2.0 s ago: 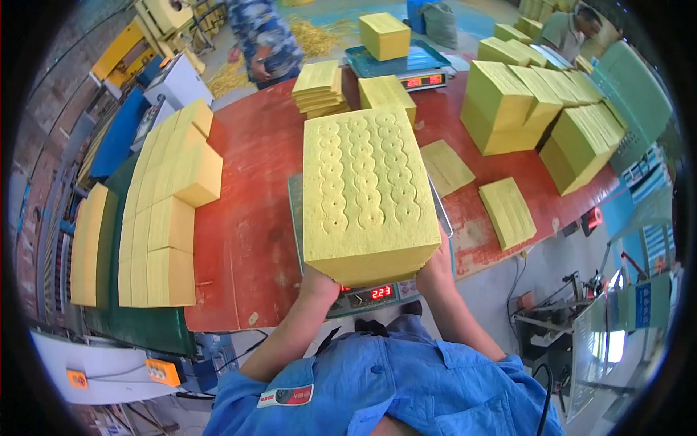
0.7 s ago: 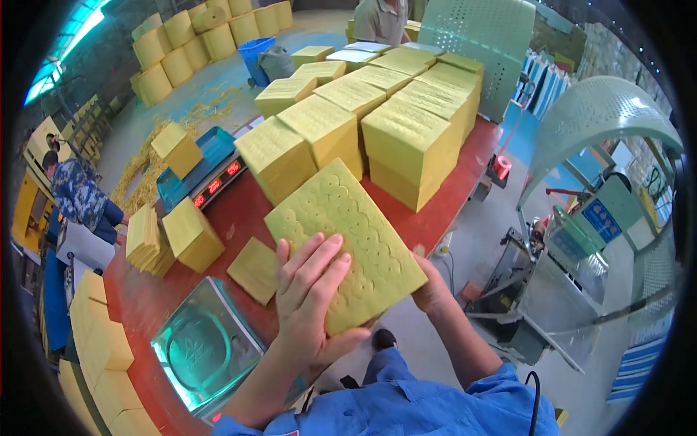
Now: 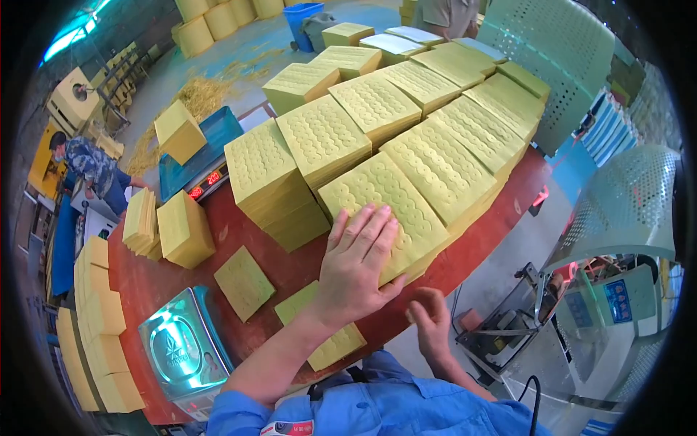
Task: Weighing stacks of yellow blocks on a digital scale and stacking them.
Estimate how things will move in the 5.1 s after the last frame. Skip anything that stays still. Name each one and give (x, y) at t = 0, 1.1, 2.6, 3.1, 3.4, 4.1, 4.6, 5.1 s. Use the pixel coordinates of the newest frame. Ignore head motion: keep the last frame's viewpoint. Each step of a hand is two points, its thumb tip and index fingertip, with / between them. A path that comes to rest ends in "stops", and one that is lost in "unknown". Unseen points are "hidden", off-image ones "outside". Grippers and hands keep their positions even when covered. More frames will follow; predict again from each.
tall stack of yellow embossed paper: (383, 218) (381, 239) stops
yellow paper block: (106, 313) (106, 313) (119, 310) (138, 353) (157, 397) (181, 417) (144, 378) (163, 334)
left hand: (399, 272)/(393, 221) outside/(171, 434) (112, 311)/(107, 306) (131, 358)/(125, 350) (156, 406)/(146, 396) (175, 429)/(161, 417) (134, 391)/(135, 373) (164, 363)/(174, 350)
right hand: (411, 302)/(416, 287) (202, 430)/(200, 415) (109, 291)/(109, 284) (126, 336)/(129, 329) (150, 386)/(144, 373) (201, 425)/(200, 421) (155, 432)/(142, 397) (155, 383)/(141, 356)

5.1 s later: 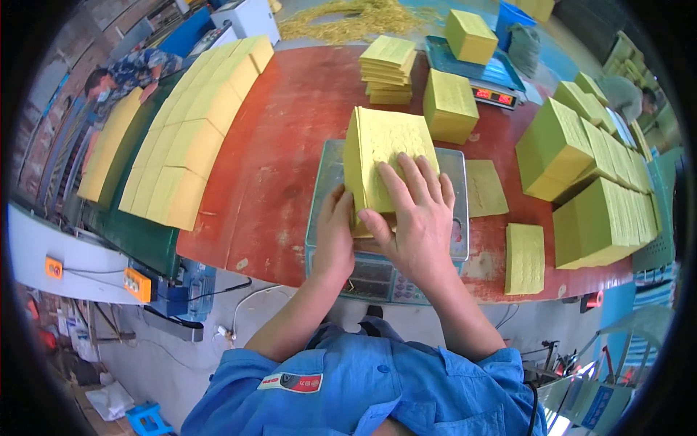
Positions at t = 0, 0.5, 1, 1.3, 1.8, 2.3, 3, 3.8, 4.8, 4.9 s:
yellow paper block: (176, 198) (176, 198) (176, 198) (176, 198) (174, 197) (194, 202) (242, 251) (262, 263) (246, 257) (248, 248)
left hand: (344, 199)/(361, 193) (364, 226)/(372, 212) (318, 230)/(323, 220) (203, 255)/(195, 246) (161, 215)/(154, 203) (180, 221)/(173, 206) (208, 247)/(218, 231) (238, 282)/(252, 272) (207, 289)/(232, 263) (203, 282)/(231, 253)
right hand: (362, 214)/(387, 169) (403, 221)/(408, 192) (374, 232)/(371, 202) (244, 247)/(225, 224) (171, 197)/(165, 182) (183, 205)/(180, 187) (238, 227)/(247, 213) (275, 277)/(296, 273) (273, 310)/(299, 271) (277, 306)/(307, 261)

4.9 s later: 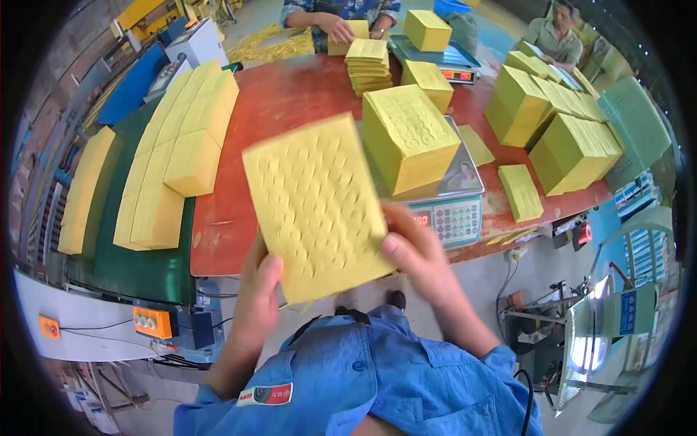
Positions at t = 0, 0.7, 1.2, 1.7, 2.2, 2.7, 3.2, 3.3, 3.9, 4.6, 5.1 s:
yellow paper block: (409, 138) (409, 138) (409, 138) (409, 138) (402, 164) (412, 158) stops
yellow paper block: (318, 207) (420, 86) (422, 94) (420, 93) (397, 95) (416, 99) stops
left hand: (276, 253)/(290, 226) (389, 75)/(388, 96) (391, 73)/(391, 105) (377, 85)/(383, 112) (371, 111)/(374, 108) (351, 123)/(363, 115) (348, 249)/(352, 230) (350, 250)/(355, 233) (361, 239)/(369, 232) (401, 106)/(409, 80) (399, 98)/(407, 81)
right hand: (379, 238)/(376, 207) (459, 78)/(437, 94) (462, 77)/(439, 94) (464, 81)/(440, 93) (447, 105)/(423, 105) (472, 136)/(449, 122) (488, 255)/(487, 221) (486, 258)/(485, 227) (489, 247)/(485, 222) (480, 188)/(474, 171) (464, 158)/(458, 143)

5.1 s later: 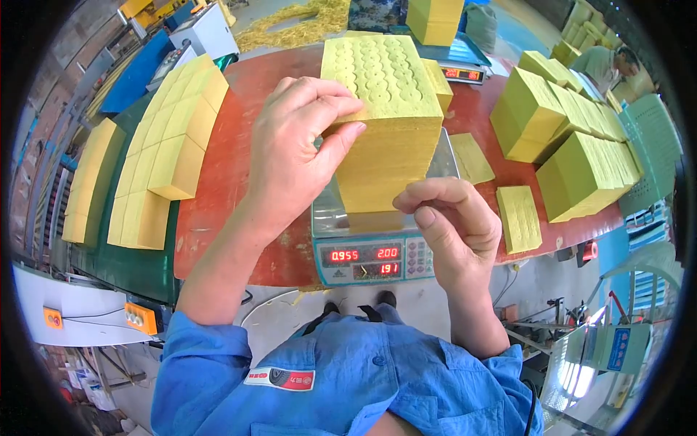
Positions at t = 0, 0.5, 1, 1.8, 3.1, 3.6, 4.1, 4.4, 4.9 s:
thin sheaf of yellow embossed paper: (381, 76) (371, 77) (371, 76) (375, 68) (519, 219) (512, 219) (519, 215) stops
left hand: (345, 127)/(354, 106) (351, 121)/(357, 107) (351, 124)/(359, 97) (326, 101)/(336, 91) (503, 230)/(494, 233) (498, 233)/(489, 237) (429, 289)/(425, 296) (342, 304)/(345, 315) (311, 241)/(315, 250)
right hand: (417, 215)/(411, 194) (427, 135)/(430, 100) (420, 121)/(419, 100) (453, 116)/(465, 87) (534, 236)/(536, 225) (529, 234)/(533, 224) (497, 258)/(500, 249) (444, 275)/(445, 266) (425, 249)/(428, 242)

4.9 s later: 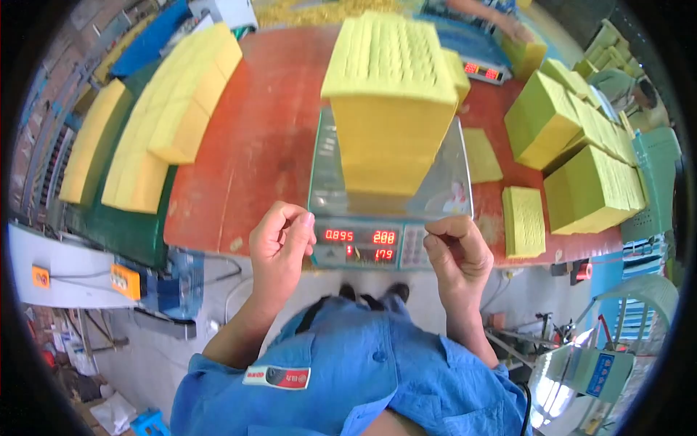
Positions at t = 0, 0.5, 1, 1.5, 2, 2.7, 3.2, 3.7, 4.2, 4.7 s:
yellow paper block: (383, 169) (384, 168) (381, 204) (399, 186) (401, 212) (542, 225) (529, 208) (536, 205) (543, 214) (537, 189)
yellow paper block: (390, 87) (387, 84) (393, 116) (378, 131) (376, 153) (550, 195) (534, 177) (559, 174) (575, 176) (570, 174)
left hand: (307, 213)/(310, 224) (327, 62)/(342, 57) (337, 107)/(359, 106) (353, 77)/(370, 88) (332, 113)/(354, 119) (544, 176)/(539, 180) (533, 160)/(518, 159) (550, 159)/(541, 164) (568, 195)/(551, 167) (569, 210)/(551, 176)
right hand: (427, 239)/(432, 232) (442, 133)/(435, 121) (440, 177)/(434, 150) (419, 227)/(414, 220) (422, 230)/(407, 226) (550, 224)/(534, 218) (541, 208)/(522, 202) (543, 224)/(541, 216) (534, 234)/(531, 230) (558, 231)/(554, 232)

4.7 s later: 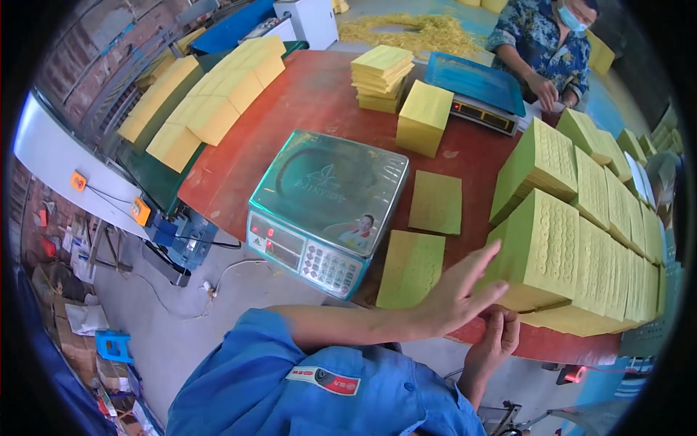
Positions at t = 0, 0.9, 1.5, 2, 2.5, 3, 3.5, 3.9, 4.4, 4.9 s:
yellow paper block: (212, 119) (212, 119) (219, 121) (218, 135) (217, 198) (213, 217) (227, 193) (302, 155) (294, 145) (232, 134)
left hand: (497, 288)/(493, 241) (141, 186)/(145, 176) (218, 121)/(217, 113) (223, 133)/(222, 121) (215, 205)/(221, 185) (205, 215)/(211, 195) (223, 221)/(234, 201) (304, 175)/(326, 170) (272, 186)/(288, 181) (195, 124)/(202, 115)
right hand: (497, 313)/(491, 311) (178, 159)/(178, 152) (224, 107)/(223, 101) (230, 122)/(231, 119) (236, 224)/(234, 216) (222, 255)/(230, 240) (229, 233)/(243, 217) (278, 203)/(316, 165) (283, 191)/(292, 152) (209, 143)/(208, 116)

